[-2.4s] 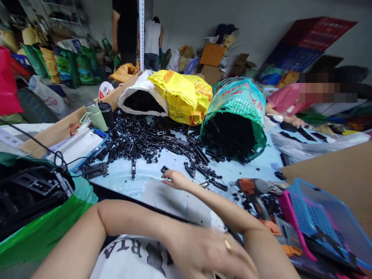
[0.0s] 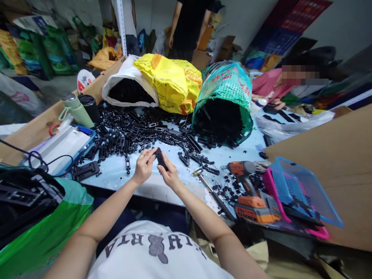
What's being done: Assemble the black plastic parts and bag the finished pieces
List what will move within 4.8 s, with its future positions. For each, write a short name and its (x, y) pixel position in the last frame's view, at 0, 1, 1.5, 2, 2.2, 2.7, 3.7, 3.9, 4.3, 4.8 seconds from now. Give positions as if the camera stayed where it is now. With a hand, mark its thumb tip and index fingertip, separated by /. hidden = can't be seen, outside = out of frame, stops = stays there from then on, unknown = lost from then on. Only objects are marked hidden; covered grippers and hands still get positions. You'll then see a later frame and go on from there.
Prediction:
black plastic channel housing: (161, 160) (159, 178) (162, 179) (163, 179) (162, 179) (162, 179) (160, 183) (151, 181) (155, 180) (154, 181)
black plastic link arm: (152, 157) (151, 186) hidden hidden hidden (154, 192) (151, 195) (151, 195) (150, 193) hidden
black plastic forked strip: hidden hidden hidden hidden hidden hidden (172, 183) (175, 190) (177, 192) (176, 188)
handful of black plastic strips: hidden hidden hidden hidden (220, 134) (225, 143) (225, 152) stops
left hand: (153, 156)/(157, 149) (148, 179)/(145, 172) (159, 183)/(163, 174) (158, 182)/(163, 175) (158, 182)/(163, 175) (157, 181)/(162, 178) (163, 177)/(162, 178) (169, 185)/(171, 182) (165, 183)/(167, 179) (169, 193)/(167, 178)
right hand: (158, 168)/(161, 152) (172, 132)/(174, 130) (199, 127)/(205, 120) (205, 121)/(215, 119) (210, 128)/(218, 127) (215, 144)/(218, 144) (169, 184)/(167, 174) (175, 186)/(175, 194) (178, 194)/(179, 190) (173, 191)/(175, 187)

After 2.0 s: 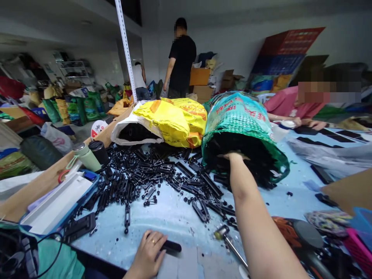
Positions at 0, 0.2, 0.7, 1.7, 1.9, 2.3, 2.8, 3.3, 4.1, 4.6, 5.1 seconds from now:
black plastic channel housing: (167, 245) (165, 245) (166, 246) (157, 260) (145, 256) (156, 247) (154, 251) (161, 245) (167, 250) stops
black plastic link arm: hidden hidden (154, 271) outside outside (149, 274) hidden hidden (153, 264) stops
black plastic forked strip: hidden hidden hidden (167, 274) outside outside (183, 273) (190, 270) outside stops
handful of black plastic strips: hidden (240, 171) (248, 185) (247, 197) stops
left hand: (161, 250)/(168, 239) (161, 251)/(167, 239) (160, 248)/(167, 243) (161, 250)/(163, 248) (169, 269)/(174, 259) (170, 255)/(174, 245) (175, 276)/(172, 244) (184, 258)/(182, 238) (155, 225)/(158, 225) (148, 238)/(151, 237) (152, 244)/(158, 238)
right hand: (217, 155)/(229, 151) (225, 164)/(235, 161) (235, 188)/(239, 187) (167, 268)/(168, 244) (180, 272)/outside outside/(192, 269) (182, 274)/(186, 263) (188, 274)/(190, 263) (181, 199)/(179, 199) (183, 208)/(181, 206) (184, 227)/(182, 223)

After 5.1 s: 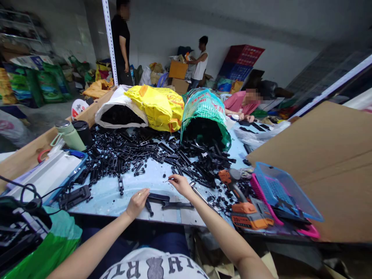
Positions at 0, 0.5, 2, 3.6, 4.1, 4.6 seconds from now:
black plastic channel housing: (158, 198) (158, 198) (159, 201) (151, 175) stops
black plastic forked strip: (177, 205) (177, 205) (174, 204) (151, 170) stops
black plastic link arm: hidden hidden hidden hidden (150, 187) (149, 199)
left hand: (147, 194)/(151, 191) (144, 196)/(149, 194) (161, 197)/(154, 198) (124, 160)/(122, 160) (151, 187)/(149, 187) (146, 202)/(149, 196)
right hand: (169, 181)/(168, 180) (172, 183)/(171, 183) (172, 207)/(178, 202) unknown

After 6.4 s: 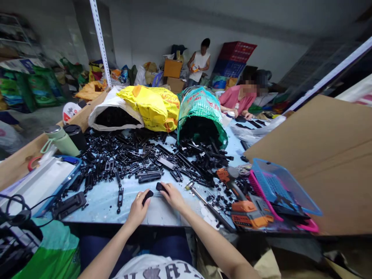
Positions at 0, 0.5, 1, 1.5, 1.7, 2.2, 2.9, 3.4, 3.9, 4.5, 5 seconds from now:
black plastic link arm: (147, 197) (142, 188) (142, 183) (145, 214) (145, 214) (141, 214) (142, 213) (142, 215) hidden hidden hidden
black plastic channel housing: (162, 188) (153, 184) (150, 183) (155, 201) (152, 198) (148, 200) (147, 198) (147, 199) (143, 200) stops
black plastic channel housing: hidden hidden hidden (192, 161) (192, 159) (161, 186) (171, 184) (165, 180) stops
black plastic forked strip: hidden hidden hidden hidden hidden hidden hidden hidden (168, 186) (166, 208) (166, 201)
left hand: (147, 198)/(149, 190) (148, 189)/(148, 180) (144, 184)/(146, 176) (154, 203)/(161, 198) (151, 200)/(157, 195) (154, 182)/(150, 175) (156, 201)/(157, 194) (156, 201)/(157, 195) (161, 186)/(162, 185) (162, 215)/(159, 198) (158, 207)/(157, 197)
right hand: (162, 194)/(160, 188) (154, 189)/(149, 177) (148, 192)/(146, 177) (187, 165)/(189, 160) (186, 164)/(187, 163) (170, 191)/(168, 182) (172, 188)/(172, 183) (196, 149)/(196, 143) (169, 188)/(168, 187) (166, 212)/(170, 208) (165, 205)/(168, 201)

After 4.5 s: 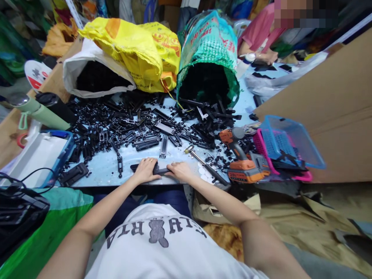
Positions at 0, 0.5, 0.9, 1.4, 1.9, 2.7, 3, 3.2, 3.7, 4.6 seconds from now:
black plastic channel housing: (144, 167) (142, 166) (154, 165) (154, 165) (154, 165) (154, 165) (156, 166) (155, 167) (155, 167) (142, 170)
black plastic forked strip: (166, 170) (165, 165) (174, 170) (177, 169) (177, 169) (175, 170) (173, 170) (173, 171) (171, 173) (156, 188)
left hand: (162, 177)/(158, 163) (158, 170)/(156, 162) (148, 133)/(151, 134) (142, 139)/(144, 138) (140, 167)/(144, 163) (164, 175)/(164, 165) (167, 174)/(164, 164) (168, 174)/(165, 165) (167, 173)/(165, 165) (152, 179)/(149, 181)
right hand: (165, 174)/(169, 170) (164, 169)/(167, 165) (173, 172)/(176, 168) (185, 129)/(182, 126) (171, 148)/(172, 147) (167, 168)/(165, 164) (170, 173)/(167, 163) (171, 173)/(166, 164) (172, 173)/(166, 165) (135, 173)/(134, 165)

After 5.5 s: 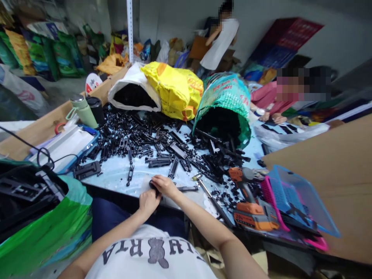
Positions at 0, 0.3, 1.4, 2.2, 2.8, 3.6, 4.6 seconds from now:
black plastic channel housing: (155, 187) (154, 184) (152, 185) (153, 185) (153, 183) (154, 183) (166, 183)
left hand: (159, 193)/(155, 195) (157, 191)/(153, 192) (155, 190)/(151, 193) (154, 189)/(153, 192) (157, 190)/(153, 192) (156, 188)/(152, 190) (168, 184)/(166, 181)
right hand: (153, 183)/(150, 180) (153, 185)/(149, 177) (159, 186)/(153, 174) (159, 185)/(151, 175) (159, 182)/(150, 172) (157, 185)/(151, 177) (180, 190)/(188, 189)

